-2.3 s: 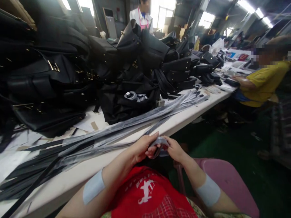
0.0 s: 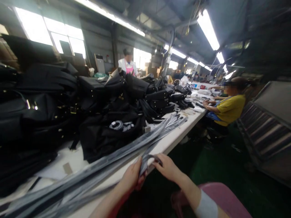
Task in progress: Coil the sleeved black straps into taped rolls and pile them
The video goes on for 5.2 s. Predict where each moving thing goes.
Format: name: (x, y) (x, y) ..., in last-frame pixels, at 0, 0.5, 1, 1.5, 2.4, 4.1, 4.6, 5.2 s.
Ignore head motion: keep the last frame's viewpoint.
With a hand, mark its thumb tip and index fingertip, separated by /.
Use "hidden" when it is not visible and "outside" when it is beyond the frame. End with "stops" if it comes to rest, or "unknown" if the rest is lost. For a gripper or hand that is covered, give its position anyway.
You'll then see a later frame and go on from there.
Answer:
black strap in clear sleeve: (147, 162) (141, 164) (143, 162) (144, 189) outside outside outside outside
small paper strip: hidden hidden hidden hidden hidden hidden (69, 184) outside
left hand: (143, 157)/(147, 176) (136, 148)/(142, 162) (136, 151)/(145, 157) (150, 178)/(149, 176) (141, 211)/(148, 206) outside outside (100, 215)/outside
right hand: (153, 162)/(153, 159) (149, 164)/(146, 175) (144, 162)/(142, 172) (148, 182)/(147, 181) outside (58, 181)/(62, 176) (81, 193)/(78, 184) outside

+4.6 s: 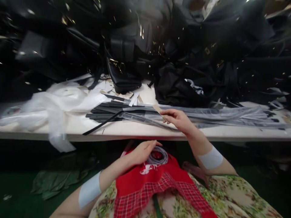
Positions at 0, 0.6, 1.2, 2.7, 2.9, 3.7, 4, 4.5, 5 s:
black strap in clear sleeve: (158, 156) (167, 154) (169, 154) hidden (176, 154) (176, 156) (182, 143) (189, 134) (189, 137)
small paper strip: (158, 109) (172, 154) (171, 157) hidden (176, 145) (178, 152) (184, 141) (189, 134) (189, 137)
left hand: (157, 143)/(162, 149) (167, 139)/(170, 146) (169, 142)/(172, 147) unknown
right hand: (164, 120)/(161, 113) (175, 158)/(173, 157) (173, 158)/(171, 157) unknown

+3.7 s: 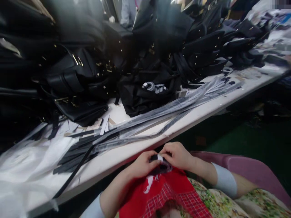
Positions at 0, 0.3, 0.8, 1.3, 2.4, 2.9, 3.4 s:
black strap in clear sleeve: (159, 164) (158, 148) (159, 138) (161, 141) (160, 137) (161, 135) (165, 139)
small paper strip: (160, 159) (159, 145) (159, 138) (161, 141) (163, 135) (162, 134) (170, 147)
left hand: (163, 164)/(161, 163) (165, 147)/(161, 147) (163, 138)/(160, 139) (163, 141)/(162, 141) (163, 139)/(164, 136) (162, 139)/(162, 134) (171, 146)/(172, 144)
right hand: (163, 156)/(161, 158) (166, 148)/(159, 146) (180, 105)/(176, 103) (181, 85)/(179, 89) (165, 130)/(163, 136) (163, 137)/(165, 145) (162, 141)/(162, 141)

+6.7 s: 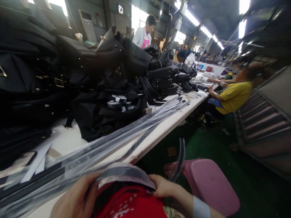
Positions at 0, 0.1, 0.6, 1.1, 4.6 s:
black strap in clear sleeve: (127, 174) (129, 176) (131, 174) (130, 180) (128, 164)
left hand: (100, 183)/(104, 177) (111, 183)/(114, 179) (114, 197)/(115, 215) (118, 201)/outside (136, 163)/(132, 157)
right hand: (151, 198)/(146, 182) (148, 198)/(142, 168) (149, 163)/(137, 157) (146, 168)/(135, 164) (144, 160)/(142, 170)

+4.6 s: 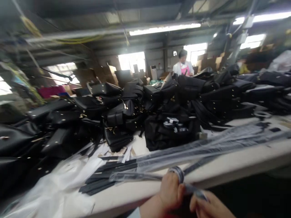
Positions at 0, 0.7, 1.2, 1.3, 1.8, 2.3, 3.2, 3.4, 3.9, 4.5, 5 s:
black strap in clear sleeve: (181, 180) (176, 167) (186, 180) (186, 185) (183, 180) (186, 201) outside outside outside outside outside
left hand: (188, 186)/(184, 179) (168, 151)/(180, 161) (191, 186)/(183, 193) (192, 188)/(184, 204) (175, 163)/(186, 178) (187, 184)/(188, 185) (183, 215)/(184, 197) (174, 212)/(179, 208) (154, 208)/(162, 212) outside/(149, 216) outside
right hand: (198, 186)/(195, 198) (183, 196)/(179, 204) (199, 186)/(197, 192) (198, 190)/(197, 195) (187, 179)/(179, 187) (186, 196)/(187, 199) outside outside/(173, 216) (150, 195)/(151, 195) (124, 162)/(127, 159) (125, 163)/(129, 160)

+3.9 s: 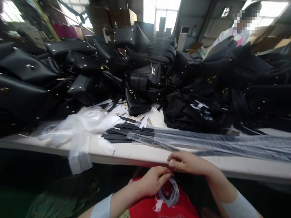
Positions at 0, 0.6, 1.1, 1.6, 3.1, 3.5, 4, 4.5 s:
black strap in clear sleeve: (169, 191) (159, 192) (162, 198) (161, 197) (181, 196) (180, 193) (180, 195) (184, 201)
small paper strip: hidden hidden (142, 128) (156, 122) (181, 177) (181, 175) (182, 178) (185, 187)
left hand: (171, 176)/(174, 180) (160, 180)/(165, 180) (164, 183)/(169, 183) (161, 177)/(166, 179) (183, 182)/(184, 187) (181, 177)/(181, 187) (183, 182)/(179, 173) (190, 195)/(186, 192)
right hand: (169, 165)/(168, 164) (141, 128)/(144, 127) (142, 130)/(145, 128) (163, 122)/(161, 122) (182, 170)/(182, 177) (181, 173)/(179, 176) (185, 176)/(182, 180) (184, 183)/(186, 187)

